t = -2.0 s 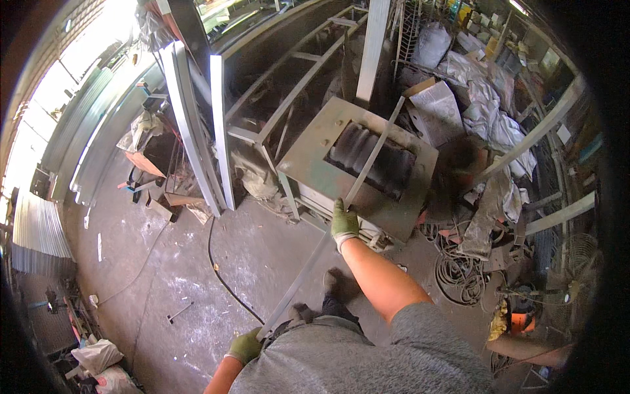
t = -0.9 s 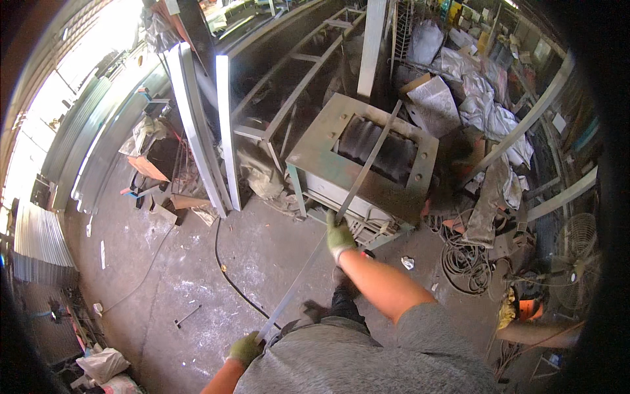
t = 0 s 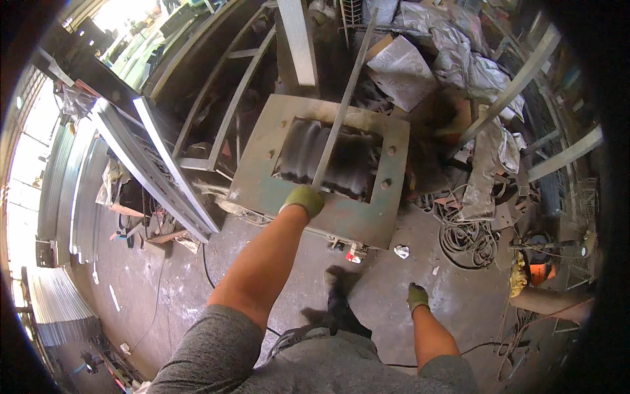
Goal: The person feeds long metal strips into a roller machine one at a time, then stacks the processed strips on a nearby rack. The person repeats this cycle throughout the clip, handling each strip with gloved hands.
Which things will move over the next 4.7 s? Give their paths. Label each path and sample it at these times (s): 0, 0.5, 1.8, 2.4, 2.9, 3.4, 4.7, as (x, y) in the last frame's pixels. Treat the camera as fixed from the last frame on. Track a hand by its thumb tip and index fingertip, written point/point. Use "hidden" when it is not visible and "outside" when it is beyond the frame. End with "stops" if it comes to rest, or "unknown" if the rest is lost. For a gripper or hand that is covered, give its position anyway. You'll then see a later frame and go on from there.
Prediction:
long flat silver metal strip: (344, 106) (341, 126) (303, 248) (316, 212) (313, 236) (303, 275) (329, 159)
left hand: (319, 196)/(313, 199) (311, 227)/(306, 231) (269, 360)/(263, 350) (288, 297)/(283, 301) (278, 319)/(279, 325) (267, 358)/(270, 362) (308, 259)/(293, 260)
right hand: (407, 290)/(408, 290) (359, 283)/(361, 288) (293, 256)/(291, 240) (309, 165)/(312, 159) (305, 199)/(307, 194) (285, 276)/(285, 268) (311, 216)/(315, 197)

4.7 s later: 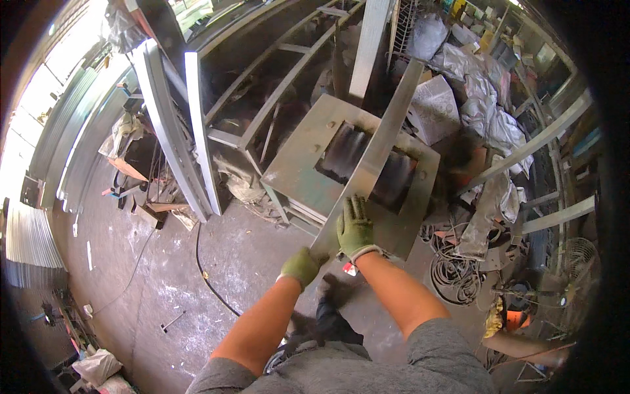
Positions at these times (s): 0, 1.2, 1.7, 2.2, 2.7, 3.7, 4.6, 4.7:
long flat silver metal strip: (370, 167) (375, 171) (367, 180) (377, 151) (351, 206) (335, 239) (321, 269) (320, 270)
left hand: (328, 257)/(310, 256) (353, 238)/(336, 240) (323, 281)/(305, 280) (349, 233)/(328, 232) (304, 306)/(289, 307) (279, 328)/(283, 312) (254, 375)/(254, 362) (252, 378)/(252, 365)
right hand: (340, 216)/(348, 199) (360, 196)/(364, 183) (330, 241)/(336, 226) (356, 187)/(359, 180) (332, 221)/(332, 213) (312, 230)/(329, 233) (265, 321)/(279, 322) (263, 327)/(276, 327)

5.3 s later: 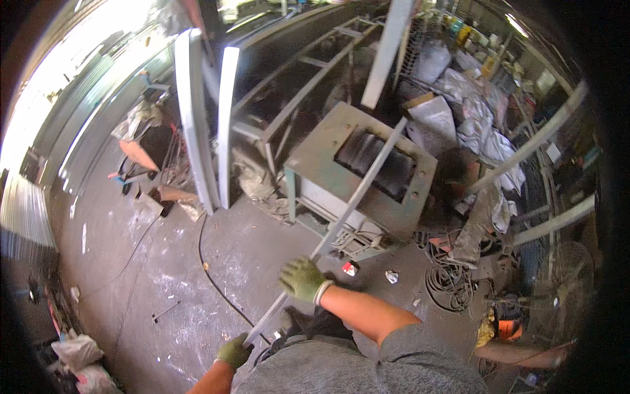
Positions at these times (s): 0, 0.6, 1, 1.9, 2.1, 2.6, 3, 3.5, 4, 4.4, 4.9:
long flat silver metal strip: (330, 237) (390, 140) (395, 133) (319, 257) (309, 269) (348, 210) (357, 200) (347, 228) (327, 259) (308, 290) (332, 239)
left hand: (251, 346)/(246, 336) (350, 212)/(340, 212) (354, 195)/(347, 194) (242, 366)/(237, 361) (231, 380)/(226, 372) (278, 320)/(274, 312) (310, 266)/(300, 274) (289, 301)/(285, 308) (255, 347)/(255, 350) (231, 373)/(231, 375) (263, 335)/(252, 332)
right hand: (282, 283)/(283, 276) (379, 292)/(381, 286) (394, 293)/(393, 295) (300, 294)/(299, 282) (291, 317)/(284, 305) (340, 211)/(341, 203) (357, 171)/(359, 167) (341, 205)/(344, 197) (302, 270)/(306, 258) (272, 313)/(275, 298) (310, 253)/(314, 234)

